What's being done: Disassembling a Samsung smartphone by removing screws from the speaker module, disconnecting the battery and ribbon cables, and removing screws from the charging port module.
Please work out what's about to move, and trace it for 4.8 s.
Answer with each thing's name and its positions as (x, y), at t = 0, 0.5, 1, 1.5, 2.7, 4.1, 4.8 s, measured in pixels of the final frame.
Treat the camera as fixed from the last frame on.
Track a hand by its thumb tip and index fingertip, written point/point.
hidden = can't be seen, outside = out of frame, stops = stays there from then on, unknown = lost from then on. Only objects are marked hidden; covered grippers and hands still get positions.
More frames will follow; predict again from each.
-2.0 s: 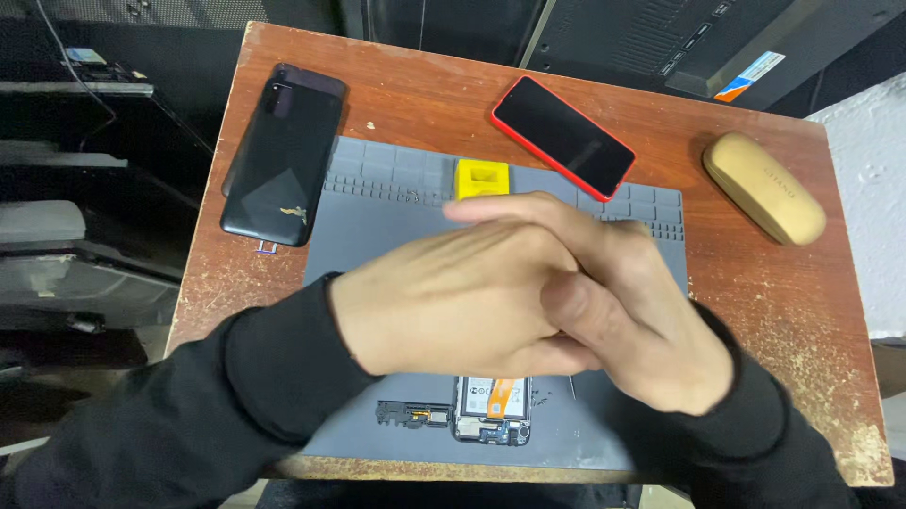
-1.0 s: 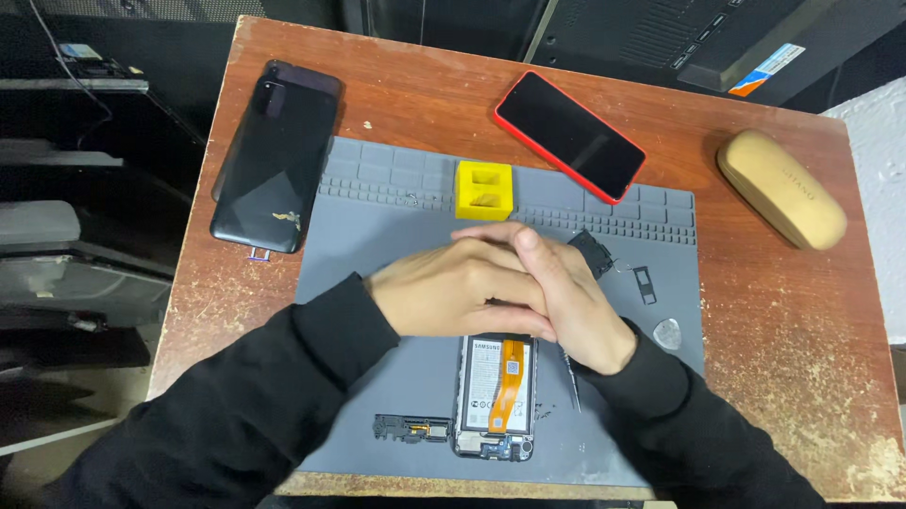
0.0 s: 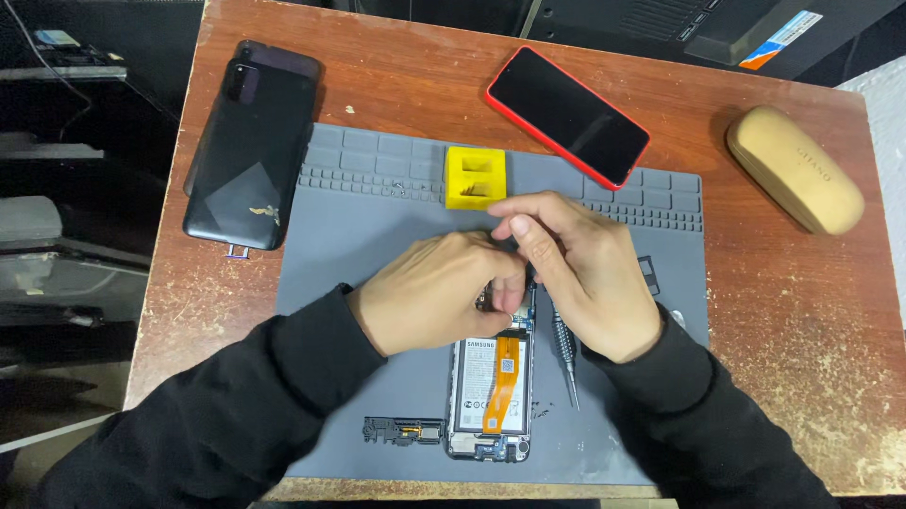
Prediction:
left hand: (497, 311)/(502, 313) (498, 326)/(498, 319) (494, 351)/(510, 334) (501, 357)/(518, 354) (506, 296)/(496, 287) (493, 271)/(483, 275) (492, 273)/(475, 276)
right hand: (523, 222)/(492, 214) (523, 224)/(495, 216) (521, 226)/(492, 219) (519, 226)/(492, 221) (514, 227)/(494, 219) (485, 419)/(506, 346) (512, 404)/(523, 365)

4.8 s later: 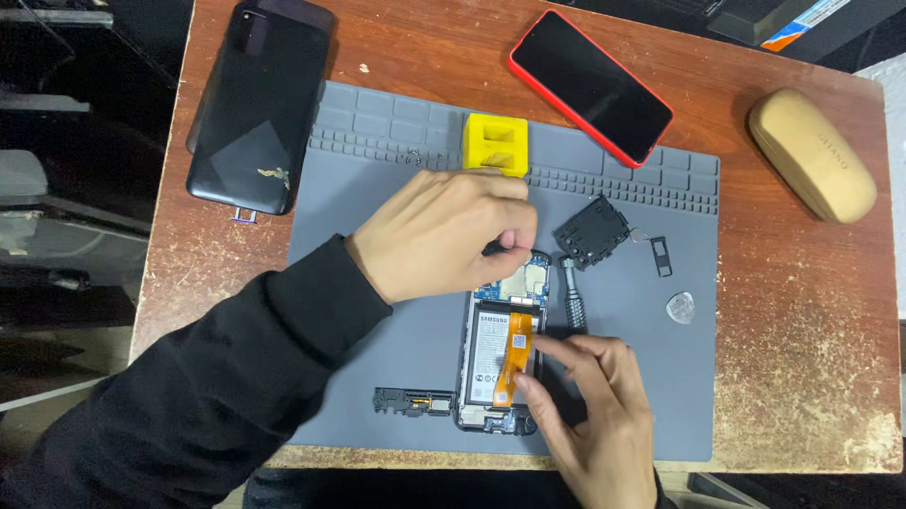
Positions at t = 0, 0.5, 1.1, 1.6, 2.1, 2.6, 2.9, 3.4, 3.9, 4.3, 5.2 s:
left hand: (511, 246)/(494, 250) (510, 247)/(495, 253) (513, 254)/(502, 256) (512, 253)/(502, 257) (514, 253)/(503, 257) (506, 262)/(494, 269) (503, 277)/(498, 283) (506, 324)/(506, 311) (502, 317)/(505, 301) (498, 309)/(502, 296) (501, 309)/(503, 295)
right hand: (526, 378)/(537, 340) (529, 369)/(538, 329) (570, 337)/(537, 314) (561, 334)/(547, 299) (533, 346)/(525, 318) (518, 370)/(522, 333) (525, 377)/(528, 338) (536, 374)/(532, 339) (542, 357)/(537, 324) (535, 350)/(531, 324) (536, 319)/(534, 298)

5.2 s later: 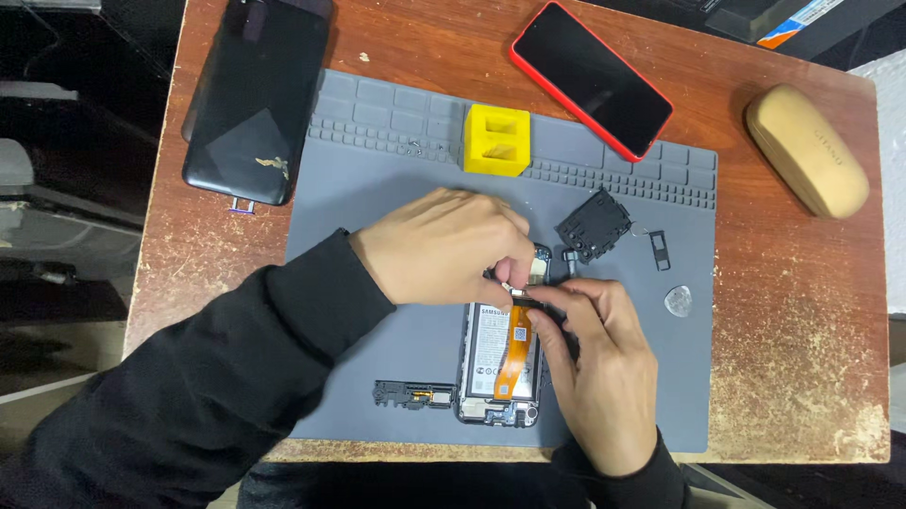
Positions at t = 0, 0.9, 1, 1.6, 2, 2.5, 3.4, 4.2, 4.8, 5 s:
orange ribbon cable: (515, 351) (518, 350) (518, 350) (516, 349) (520, 350) (516, 370) (530, 429) (521, 460) (534, 439) (545, 412)
left hand: (502, 302)/(504, 288) (499, 300)/(509, 286) (498, 300)/(510, 286) (498, 298)/(505, 289) (502, 302)/(512, 295) (505, 285)/(506, 285) (501, 298)/(505, 293) (517, 305)/(517, 296) (514, 287)/(501, 293) (514, 286)/(503, 283)
right hand: (538, 312)/(536, 291) (539, 303)/(546, 294) (543, 301)/(548, 294) (553, 317)/(553, 306) (554, 321)/(556, 316) (570, 367)/(578, 354) (525, 491)/(511, 464) (520, 414)/(515, 398) (524, 401)/(516, 387) (519, 404)/(517, 386)

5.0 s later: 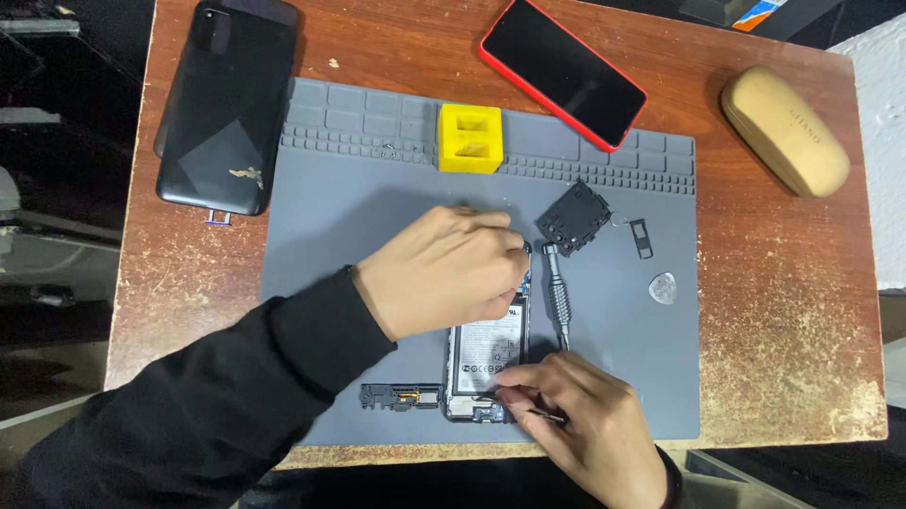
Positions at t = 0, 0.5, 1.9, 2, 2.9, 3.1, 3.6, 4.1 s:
orange ribbon cable: (531, 407) (531, 401) (512, 351) (512, 351) (511, 354) (507, 351) stops
left hand: (496, 283)/(485, 281) (504, 277)/(491, 275) (463, 272)/(475, 284) (469, 271)/(479, 286) (457, 276)/(475, 282) (459, 274)/(475, 283) (483, 289)/(451, 290) (488, 281)/(492, 285)
right hand: (504, 400)/(501, 382) (506, 397)/(507, 388) (525, 360)/(526, 328) (524, 360)/(528, 328) (508, 363)/(495, 297) (508, 346)/(494, 295) (521, 345)/(515, 329) (520, 361)/(511, 327)

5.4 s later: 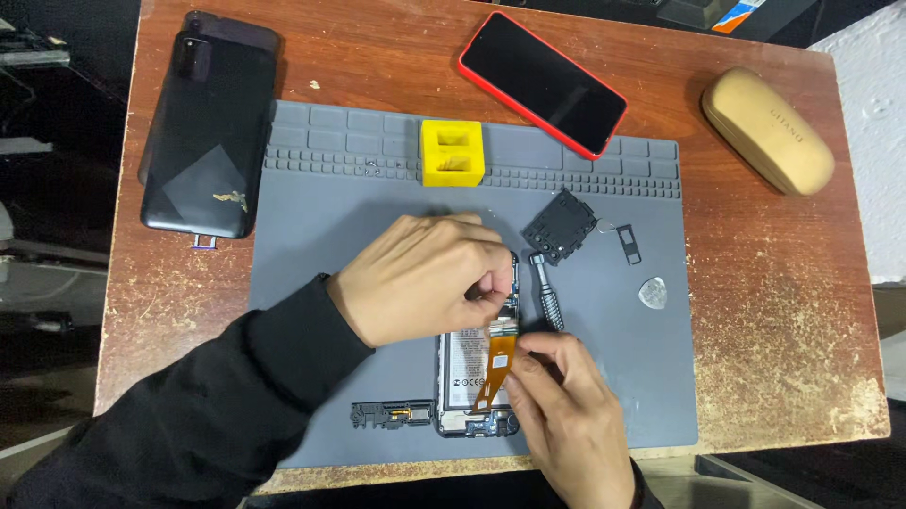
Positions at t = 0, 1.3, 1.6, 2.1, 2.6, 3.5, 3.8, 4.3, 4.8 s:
left hand: (485, 294)/(485, 297) (430, 303)/(450, 303) (423, 302)/(443, 308) (422, 305)/(440, 311) (418, 323)/(436, 311) (431, 328)/(438, 306) stops
right hand: (510, 376)/(506, 354) (506, 358)/(509, 308) (507, 367)/(516, 312) (502, 360)/(517, 314) (501, 373)/(521, 314) (506, 367)/(523, 309) (510, 369)/(524, 313) (523, 358)/(527, 325) (467, 397)/(477, 338)

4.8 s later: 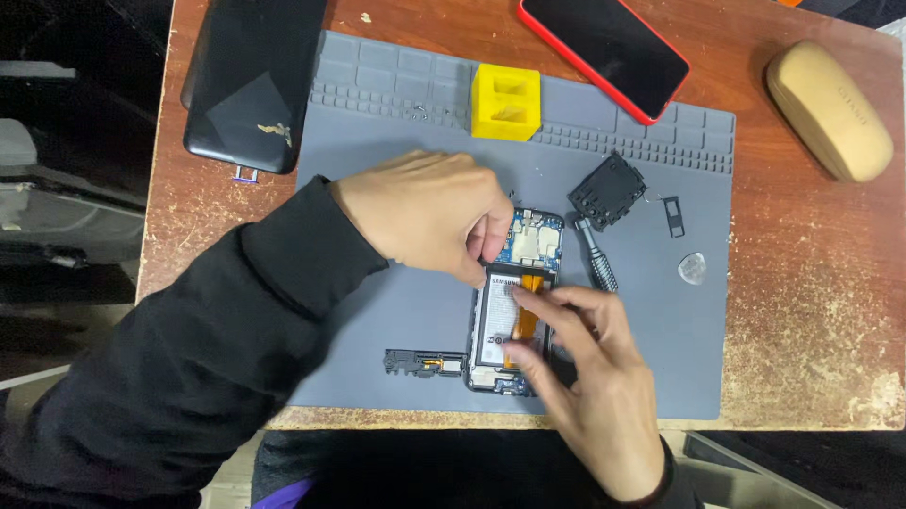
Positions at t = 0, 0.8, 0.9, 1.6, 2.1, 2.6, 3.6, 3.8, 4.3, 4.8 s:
orange ribbon cable: (525, 321) (520, 327) (519, 333) (536, 411) (530, 321) stops
silver precision screwdriver: (600, 266) (600, 266) (600, 266) (600, 266) (601, 270) (643, 257) (641, 258) (633, 249) (619, 233) (620, 235)
left hand: (473, 279)/(479, 258) (481, 281)/(497, 260) (484, 287)/(498, 263) (492, 285)/(497, 263) (498, 296)/(505, 261) (498, 292)/(507, 262) (498, 291)/(508, 261) (497, 292)/(507, 262) (497, 287)/(523, 265) (500, 292)/(527, 265)
right hand: (503, 352)/(518, 295) (523, 366)/(532, 305) (525, 367)/(529, 308) (558, 362)/(558, 330) (601, 292)/(612, 265) (630, 272)/(639, 257) (622, 271)/(629, 253) (623, 259)/(624, 245) (609, 240)/(611, 242) (610, 241)/(617, 249)

